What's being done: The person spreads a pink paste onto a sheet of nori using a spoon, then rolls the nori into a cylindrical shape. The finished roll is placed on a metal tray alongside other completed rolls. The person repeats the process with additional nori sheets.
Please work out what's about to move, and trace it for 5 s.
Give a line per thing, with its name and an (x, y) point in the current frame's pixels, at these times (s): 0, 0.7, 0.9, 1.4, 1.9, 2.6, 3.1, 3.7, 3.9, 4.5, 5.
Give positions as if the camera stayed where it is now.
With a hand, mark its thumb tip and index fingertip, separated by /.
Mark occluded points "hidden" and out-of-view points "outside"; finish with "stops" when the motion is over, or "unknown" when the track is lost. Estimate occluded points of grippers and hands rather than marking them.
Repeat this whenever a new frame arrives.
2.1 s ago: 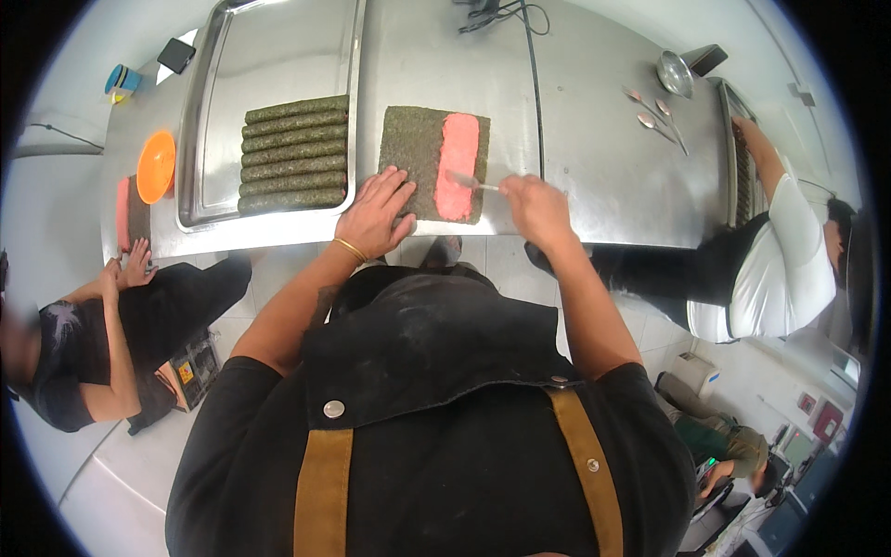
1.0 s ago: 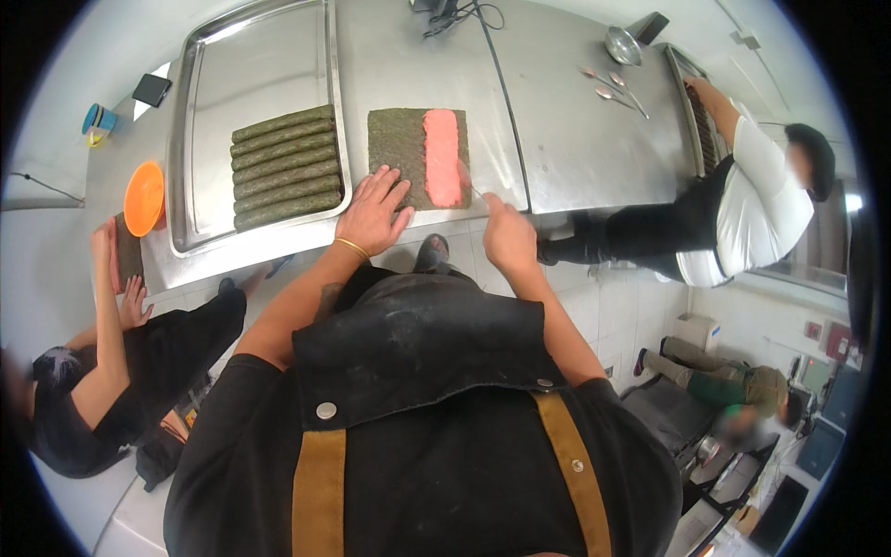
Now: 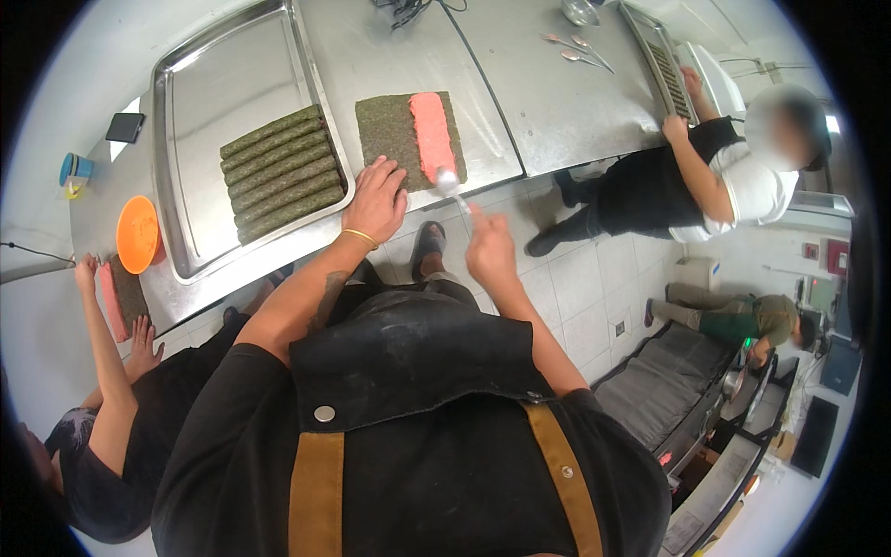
metal spoon: (461, 201) (486, 179) (474, 168) (479, 202) (457, 185) (458, 187) (464, 176) (447, 105) (447, 92) (449, 86) (453, 97)
right hand: (477, 230)/(472, 208) (509, 183)/(504, 181) (501, 175)/(494, 172) (501, 198)/(494, 196) (481, 197)/(474, 190) (488, 179)/(475, 180) (488, 185)/(476, 183) (475, 111)/(459, 104) (470, 98)/(455, 91) (472, 94)/(454, 87) (477, 94)/(467, 93)

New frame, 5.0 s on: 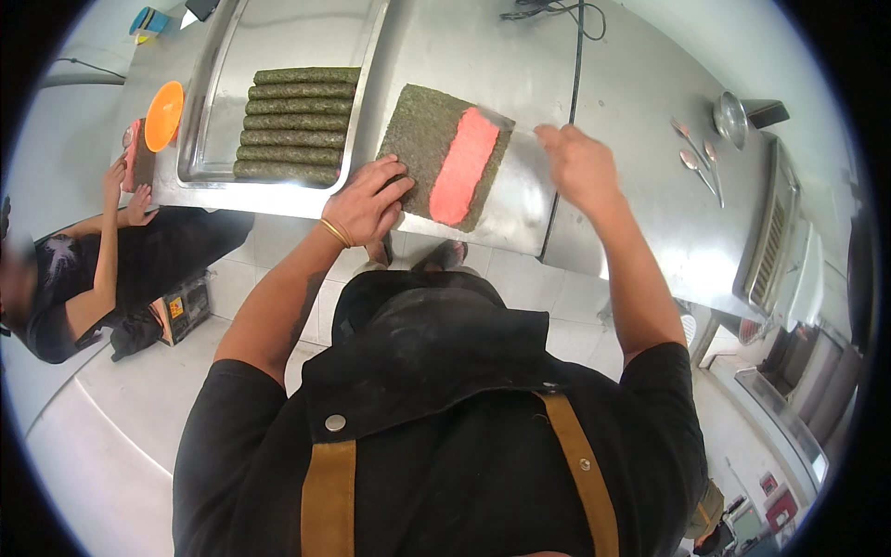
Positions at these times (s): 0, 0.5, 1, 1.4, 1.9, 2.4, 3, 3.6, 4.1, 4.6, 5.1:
metal spoon: (523, 130) (510, 167) (512, 151) (507, 159) (487, 207) (463, 242) (500, 252) (462, 231) (461, 229) (473, 215) (482, 184)
left hand: (395, 206)/(410, 181) (395, 203)/(410, 180) (396, 202)/(411, 179) (397, 201)/(411, 178) (396, 200)/(412, 176) (398, 207)/(416, 190) (399, 210)/(416, 191) (386, 227)/(406, 196) (389, 225)/(405, 196) (388, 228)/(400, 199) (382, 231)/(400, 202)
right hand: (551, 143)/(543, 133) (537, 184)/(527, 176) (532, 171)/(524, 165) (532, 176)/(523, 170) (505, 223)/(500, 216) (471, 273)/(474, 267) (496, 278)/(504, 269) (461, 258)/(466, 255) (458, 256)/(463, 250) (492, 230)/(487, 215) (506, 190)/(496, 179)

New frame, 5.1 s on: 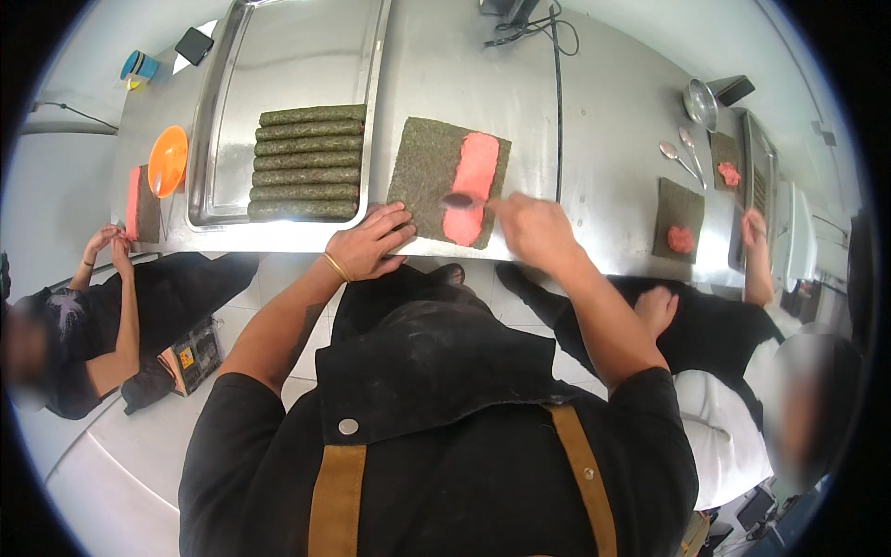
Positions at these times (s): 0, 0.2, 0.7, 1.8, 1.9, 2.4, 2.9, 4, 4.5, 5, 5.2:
metal spoon: (487, 203) (516, 128) (506, 140) (511, 174) (517, 161) (506, 173) (477, 253) (492, 220) (419, 72) (408, 77) (408, 77)
right hand: (510, 205)/(499, 197) (528, 147)/(518, 139) (529, 161)/(520, 150) (524, 189)/(523, 188) (527, 171)/(526, 169) (518, 189)/(514, 185) (494, 255)/(495, 253) (503, 223)/(498, 220) (432, 76)/(431, 79) (436, 137)/(453, 122) (432, 137)/(443, 121)

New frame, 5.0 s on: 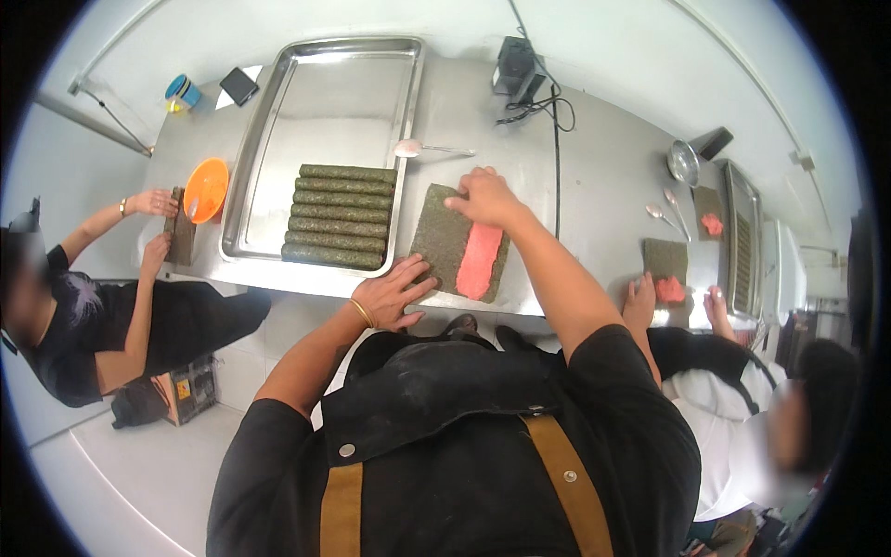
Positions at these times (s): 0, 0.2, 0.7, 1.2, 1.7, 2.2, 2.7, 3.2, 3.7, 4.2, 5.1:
nori sheet with pink paste: (461, 244) (461, 242) (478, 231) (478, 264) (477, 266) (475, 272) (475, 264) stops
left hand: (420, 314)/(433, 279) (425, 309)/(426, 273) (448, 261)/(434, 257) (441, 239)/(435, 244) (442, 314)/(445, 305) (448, 293)/(446, 285) (456, 281)/(454, 273) (464, 317)/(480, 286) (465, 308)/(478, 282) (461, 291)/(472, 270) (445, 286)/(451, 264)
right hand: (452, 204)/(467, 191) (448, 204)/(458, 190) (481, 193)/(475, 193) (514, 249)/(507, 255) (493, 322)/(496, 316) (496, 299)/(498, 294) (494, 277)/(498, 275) (497, 278)/(500, 272) (484, 305)/(485, 278) (482, 297)/(484, 272) (480, 287)/(481, 268)

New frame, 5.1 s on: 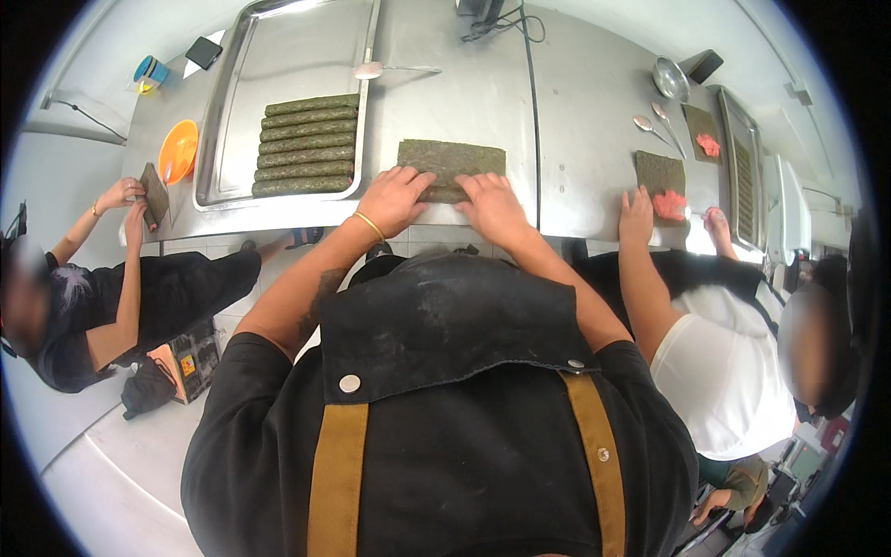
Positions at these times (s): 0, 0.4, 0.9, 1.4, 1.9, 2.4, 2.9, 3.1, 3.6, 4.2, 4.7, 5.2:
left hand: (422, 206)/(427, 182) (440, 197)/(445, 175) (462, 203)/(466, 182) (438, 206)/(444, 185) (428, 212)/(430, 193) (441, 222)/(448, 198) (436, 221)/(443, 198) (444, 221)/(453, 198) (447, 218)/(453, 198) (417, 218)/(418, 199) (440, 228)/(444, 198) (448, 222)/(452, 200)
right hand: (460, 205)/(460, 185) (473, 200)/(474, 175) (480, 208)/(482, 191) (463, 207)/(461, 189) (478, 217)/(478, 200) (456, 221)/(457, 205) (462, 221)/(459, 205) (463, 218)/(459, 200) (466, 214)/(461, 199) (465, 216)/(467, 201) (472, 219)/(474, 200) (480, 225)/(482, 205)

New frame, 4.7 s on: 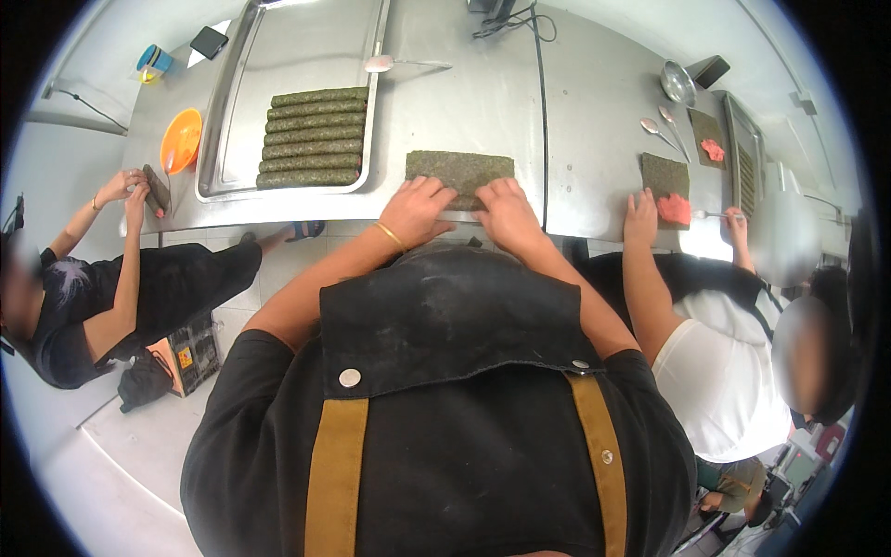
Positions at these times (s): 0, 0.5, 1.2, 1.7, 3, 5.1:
left hand: (446, 224)/(452, 194) (454, 218)/(459, 196) (458, 219)/(459, 197) (442, 219)/(450, 196) (425, 231)/(426, 198) (427, 201)/(434, 182)
right hand: (478, 216)/(481, 197) (486, 222)/(488, 202) (500, 225)/(505, 203) (461, 221)/(464, 200) (479, 219)/(479, 194) (445, 204)/(445, 193)

